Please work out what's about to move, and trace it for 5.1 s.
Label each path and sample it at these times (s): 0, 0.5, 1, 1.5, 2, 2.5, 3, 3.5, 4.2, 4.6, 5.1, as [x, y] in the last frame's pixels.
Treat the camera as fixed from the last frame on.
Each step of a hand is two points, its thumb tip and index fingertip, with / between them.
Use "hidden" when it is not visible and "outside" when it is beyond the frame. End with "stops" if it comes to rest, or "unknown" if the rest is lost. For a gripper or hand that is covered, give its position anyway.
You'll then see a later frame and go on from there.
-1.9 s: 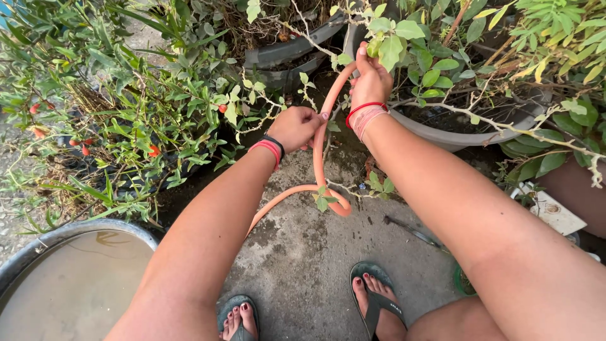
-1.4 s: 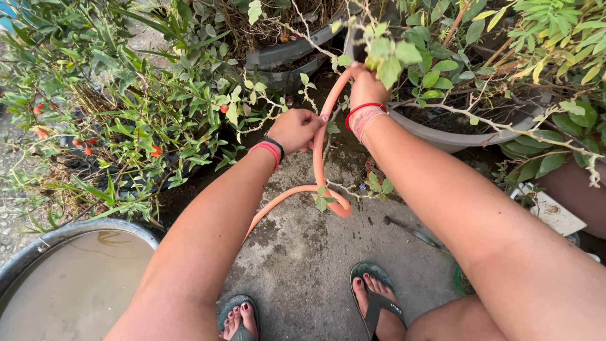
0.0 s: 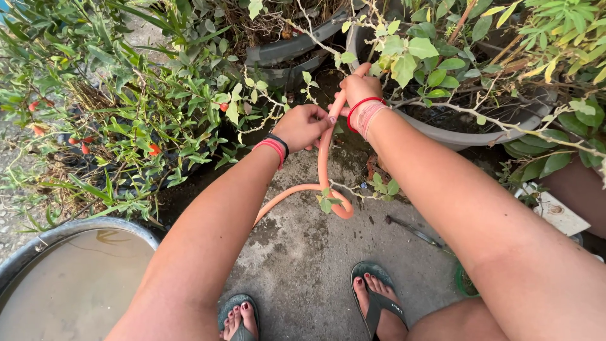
right hand: [344, 84]/[344, 80] [342, 81]/[343, 82] [341, 80]/[342, 81] [341, 80]/[342, 80] [343, 76]/[344, 79] [341, 78]/[343, 77] [337, 81]/[353, 70] [337, 84]/[354, 72] [337, 84]/[353, 73] [338, 84]/[358, 72] [336, 89]/[340, 84]

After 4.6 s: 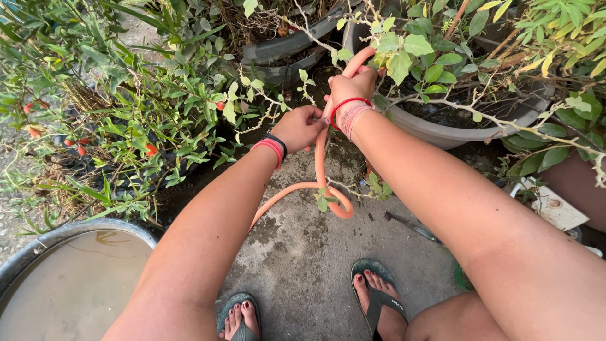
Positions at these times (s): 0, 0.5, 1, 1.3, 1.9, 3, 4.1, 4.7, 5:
left hand: [328, 120]/[323, 122] [329, 124]/[325, 126] [328, 125]/[324, 122] [329, 125]/[323, 122] [329, 125]/[323, 123] [321, 130]/[316, 127] [320, 128]/[315, 129] [323, 135]/[323, 120] [321, 139]/[322, 117]
right hand: [334, 81]/[354, 68] [332, 86]/[336, 80] [332, 86]/[339, 74] [331, 87]/[337, 80] [331, 88]/[337, 80] [343, 64]/[348, 68] [342, 71]/[346, 72] [337, 77]/[344, 75] [328, 87]/[330, 82]

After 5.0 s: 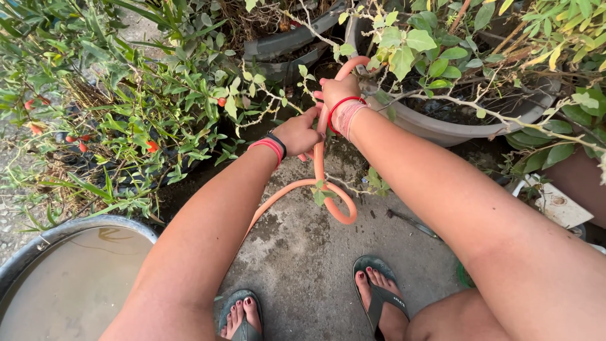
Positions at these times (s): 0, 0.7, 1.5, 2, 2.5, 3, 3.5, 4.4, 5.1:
left hand: [321, 136]/[323, 114] [314, 128]/[309, 106] [319, 117]/[314, 99] [320, 116]/[313, 97] [319, 114]/[312, 99] [318, 114]/[310, 102] [319, 115]/[312, 103] [325, 124]/[316, 106] [323, 125]/[314, 106]
right hand: [329, 84]/[331, 79] [322, 85]/[328, 80] [322, 88]/[327, 81] [319, 85]/[328, 80] [322, 65]/[344, 70] [329, 79]/[325, 72] [322, 92]/[345, 66] [337, 68]/[334, 75] [318, 88]/[330, 78]

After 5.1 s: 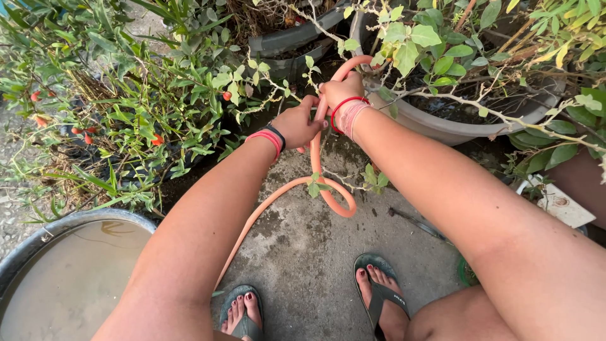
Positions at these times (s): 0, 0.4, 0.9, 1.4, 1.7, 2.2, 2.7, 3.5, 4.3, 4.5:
right hand: [323, 86]/[335, 76] [340, 74]/[339, 76] [329, 82]/[333, 78] stops

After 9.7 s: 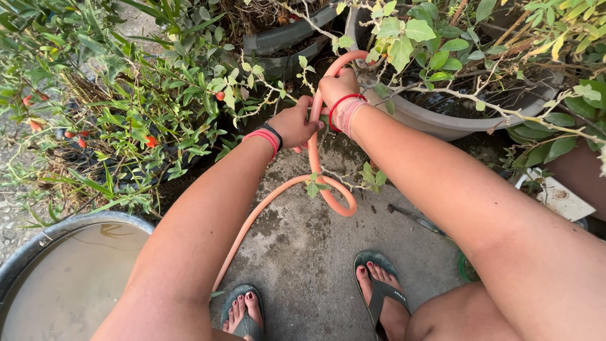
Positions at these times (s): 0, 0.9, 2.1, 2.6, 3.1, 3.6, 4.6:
right hand: [325, 87]/[328, 75] [325, 88]/[328, 74] [320, 86]/[327, 75] [314, 94]/[324, 77] [317, 93]/[325, 78] stops

